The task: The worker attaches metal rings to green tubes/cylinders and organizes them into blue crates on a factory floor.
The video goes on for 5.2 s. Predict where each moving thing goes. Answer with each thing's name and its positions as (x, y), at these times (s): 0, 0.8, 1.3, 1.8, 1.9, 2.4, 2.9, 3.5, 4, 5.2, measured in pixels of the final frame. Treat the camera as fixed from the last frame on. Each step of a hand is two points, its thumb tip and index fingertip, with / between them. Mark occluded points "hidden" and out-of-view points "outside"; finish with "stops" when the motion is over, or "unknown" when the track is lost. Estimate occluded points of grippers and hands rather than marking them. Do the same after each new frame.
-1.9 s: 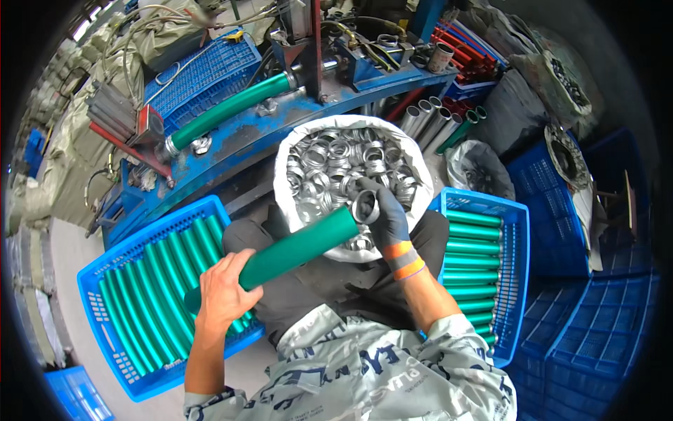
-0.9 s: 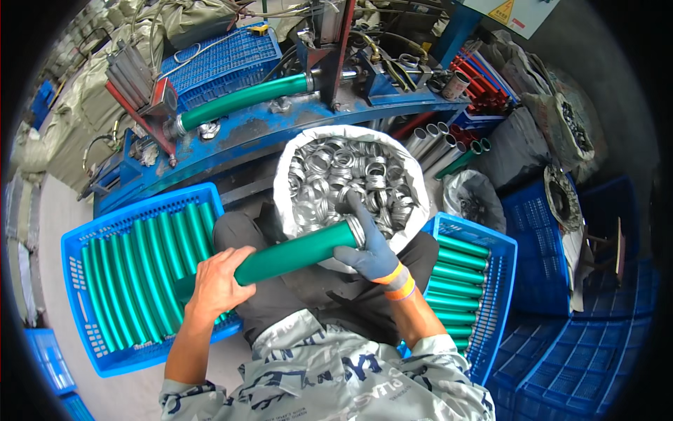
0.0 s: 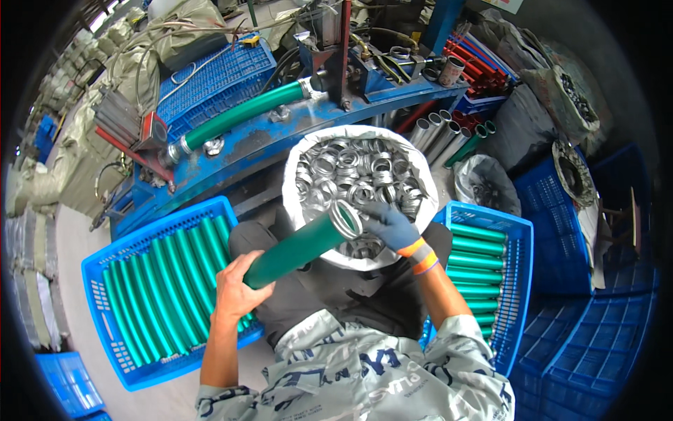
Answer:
green tube: (286, 256) (256, 259) (261, 258) (258, 262) (261, 260) (267, 261) (264, 260) (257, 258) (225, 242) (204, 232)
silver metal ring: (346, 219) (155, 261) (171, 268) (171, 274) (174, 273) (179, 276) (172, 282) (171, 287) (161, 283) (143, 279)
silver metal ring: hidden hidden hidden (364, 226) (367, 224) (363, 223) (350, 233) (335, 227) (286, 204) (269, 188)
left hand: (270, 281)/(261, 257) (232, 261)/(236, 245) (233, 260)/(242, 247) (232, 264)/(240, 251) (233, 263)/(241, 250) (242, 263)/(249, 250) (243, 264)/(249, 251) (237, 262)/(244, 250) (194, 256)/(211, 240) (188, 245)/(200, 233)
right hand: (360, 230)/(358, 211) (367, 257)/(367, 247) (365, 252)/(364, 247) (368, 240)/(365, 236) (370, 233)/(362, 231) (377, 214)/(366, 203) (339, 249)/(346, 202) (318, 241)/(332, 199) (295, 207)/(293, 154) (255, 202)/(260, 153)

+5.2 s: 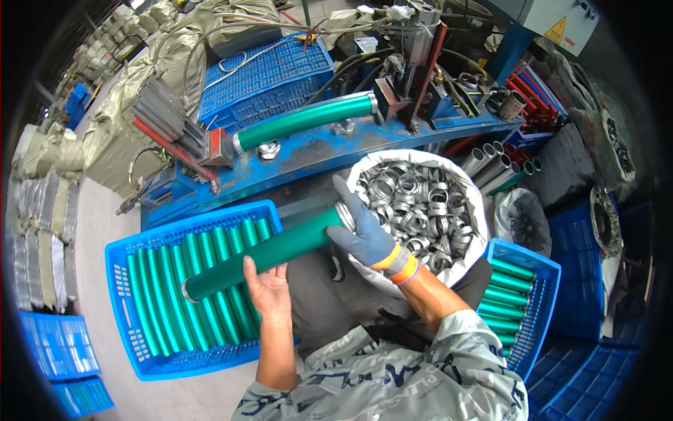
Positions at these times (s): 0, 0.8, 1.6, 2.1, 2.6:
green tube: (267, 254) (230, 242) (309, 114) (306, 115) (314, 123)
green tube: (305, 118) (265, 118) (522, 216) (512, 210) (563, 345)
silver metal ring: (188, 290) (164, 289) (229, 148) (228, 145) hidden
silver metal ring: (345, 218) (304, 192) (376, 99) (376, 100) hidden
left hand: (244, 262)/(257, 248) (224, 256)/(235, 241) (301, 113)/(304, 119) (296, 110)/(301, 122) (287, 126)/(297, 130)
right hand: (332, 233)/(341, 180) (328, 132)/(325, 103) (487, 262)/(492, 239) (485, 259)/(481, 242) (539, 352)/(541, 349)

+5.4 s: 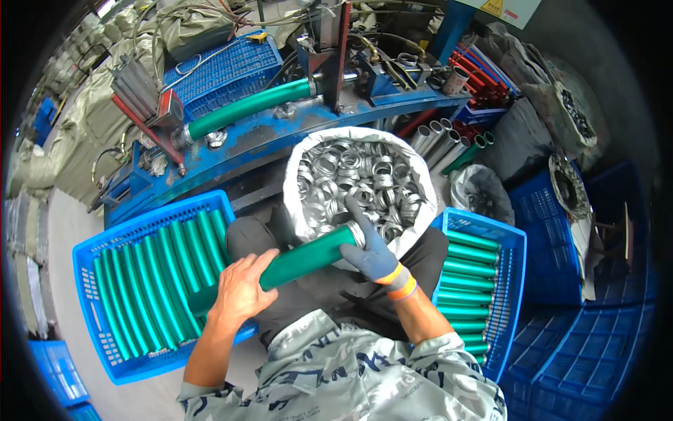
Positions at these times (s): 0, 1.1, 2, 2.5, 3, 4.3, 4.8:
green tube: (248, 105) (248, 105) (248, 105) (248, 105) (248, 105) (515, 181) (525, 277)
green tube: (286, 266) (223, 257) (264, 244) (271, 235) (182, 253) (244, 105) (251, 102)
silver metal ring: (188, 133) (188, 133) (188, 133) (188, 133) (188, 133) (565, 112) (577, 246)
silver metal ring: (312, 86) (312, 86) (312, 86) (312, 86) (312, 86) (439, 267) (453, 306)
silver metal ring: (356, 235) (109, 237) (166, 268) (195, 256) (124, 303) (180, 136) (191, 129)
silver metal ring: hidden hidden (356, 222) (343, 219) (236, 201) (310, 83) (312, 83)
left hand: (272, 288)/(275, 250) (206, 262)/(211, 237) (238, 249)/(251, 232) (226, 242)/(249, 224) (168, 267)/(183, 252) (236, 105)/(242, 113) (229, 170)/(231, 167)
right hand: (347, 246)/(350, 201) (362, 202)/(360, 202) (337, 233)/(355, 189) (341, 251)/(361, 178) (256, 123)/(267, 85) (490, 228)/(483, 212) (507, 288)/(508, 287)

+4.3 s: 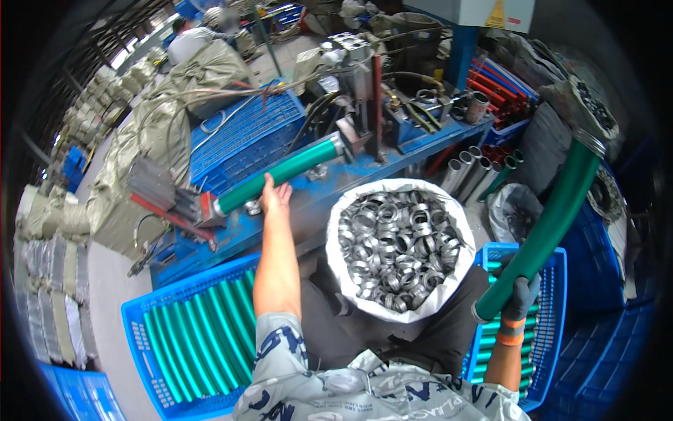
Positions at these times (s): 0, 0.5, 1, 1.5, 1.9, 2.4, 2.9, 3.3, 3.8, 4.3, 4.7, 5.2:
green tube: (545, 232) (563, 305) (525, 276) (516, 272) stops
green tube: hidden hidden hidden hidden hidden (233, 297) (330, 302) (342, 308) (340, 317) (344, 310) (295, 294) (313, 309)
silver metal ring: (589, 142) (611, 263) (560, 273) hidden hidden hidden hidden hidden hidden hidden hidden hidden
silver metal ring: (480, 313) (497, 339) (476, 272) hidden hidden hidden hidden hidden hidden hidden hidden hidden
silver metal ring: hidden hidden hidden hidden hidden hidden hidden (444, 278) (407, 285) (407, 282) (266, 228) (219, 326)
silver metal ring: hidden hidden hidden hidden hidden hidden hidden hidden (429, 305) (432, 302) (422, 297) (409, 290)
left hand: (269, 173)/(277, 178) (272, 237)/(274, 232) (278, 256)/(276, 250) (260, 329)/(237, 332) (260, 339)/(225, 338) (251, 322)/(228, 315) (320, 322)/(312, 297) (327, 329)/(325, 304) (325, 336)/(328, 306) (329, 330)/(329, 302) (330, 326)/(311, 302) (277, 318)/(290, 297)
right hand: (522, 282)/(517, 262) (546, 319)/(548, 316) (515, 271)/(508, 280) (527, 240)/(527, 238) (397, 277)/(398, 248) (412, 272)/(415, 261) (411, 269)/(414, 264) (430, 270)/(411, 266) (412, 303)/(409, 267) (418, 291)/(415, 257) (429, 274)/(414, 271) (414, 303)/(410, 275)

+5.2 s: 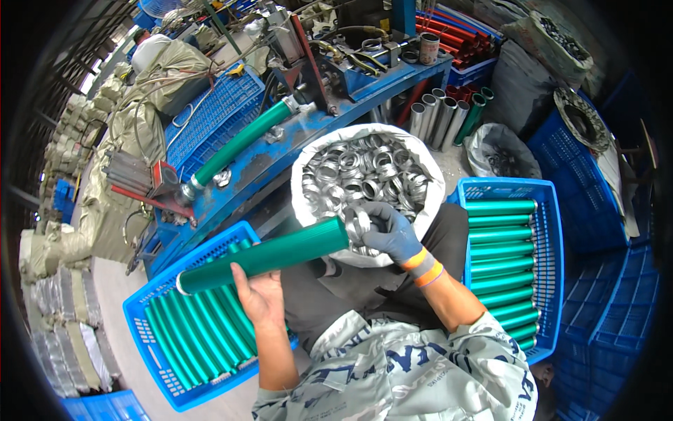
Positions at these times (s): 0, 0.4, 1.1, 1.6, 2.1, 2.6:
green tube: (241, 141) (241, 141) (241, 141) (241, 141) (241, 141) (229, 149)
green tube: (265, 256) (263, 259) (225, 247) (237, 252) (237, 251) (216, 259)
silver metal ring: (181, 283) (176, 292) (129, 251) (283, 198) (280, 196) (242, 209)
silver metal ring: (357, 224) (348, 226) (328, 240) (187, 313) (192, 310) (183, 321)
left hand: (230, 267)/(243, 248) (242, 267)/(252, 248) (218, 248)/(216, 231) (241, 276)/(224, 246) (244, 272)/(227, 244) (223, 280)/(200, 257)
right hand: (364, 236)/(357, 209) (351, 241)/(346, 213) (367, 208)/(366, 187) (270, 233)/(260, 162) (268, 213)/(262, 168) (249, 136)/(236, 117)

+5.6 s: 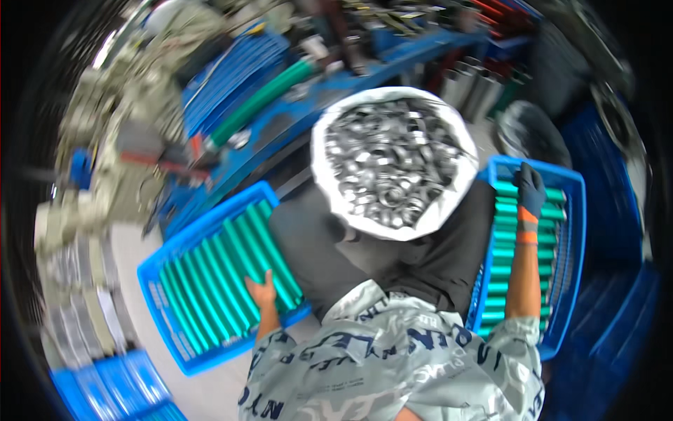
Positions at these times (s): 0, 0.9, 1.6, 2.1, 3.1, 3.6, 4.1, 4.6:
green tube: hidden (241, 228) (306, 204) (332, 225) (339, 227) (346, 215) (320, 253) (325, 248)
silver metal ring: hidden hidden hidden hidden (406, 186) (395, 169) (261, 212) (264, 209)
left hand: (268, 266)/(246, 272) (261, 254)/(241, 251) (291, 251)/(272, 226) (308, 258)/(302, 227) (317, 256)/(309, 226) (329, 255)/(310, 227) (226, 234)/(230, 179) (235, 201)/(256, 186)
right hand: (521, 174)/(519, 172) (441, 210)/(448, 193) (422, 175)/(419, 171) (415, 207)/(412, 159) (398, 199)/(398, 156) (377, 267)/(361, 178) (377, 294)/(367, 254) (377, 295)/(381, 257)

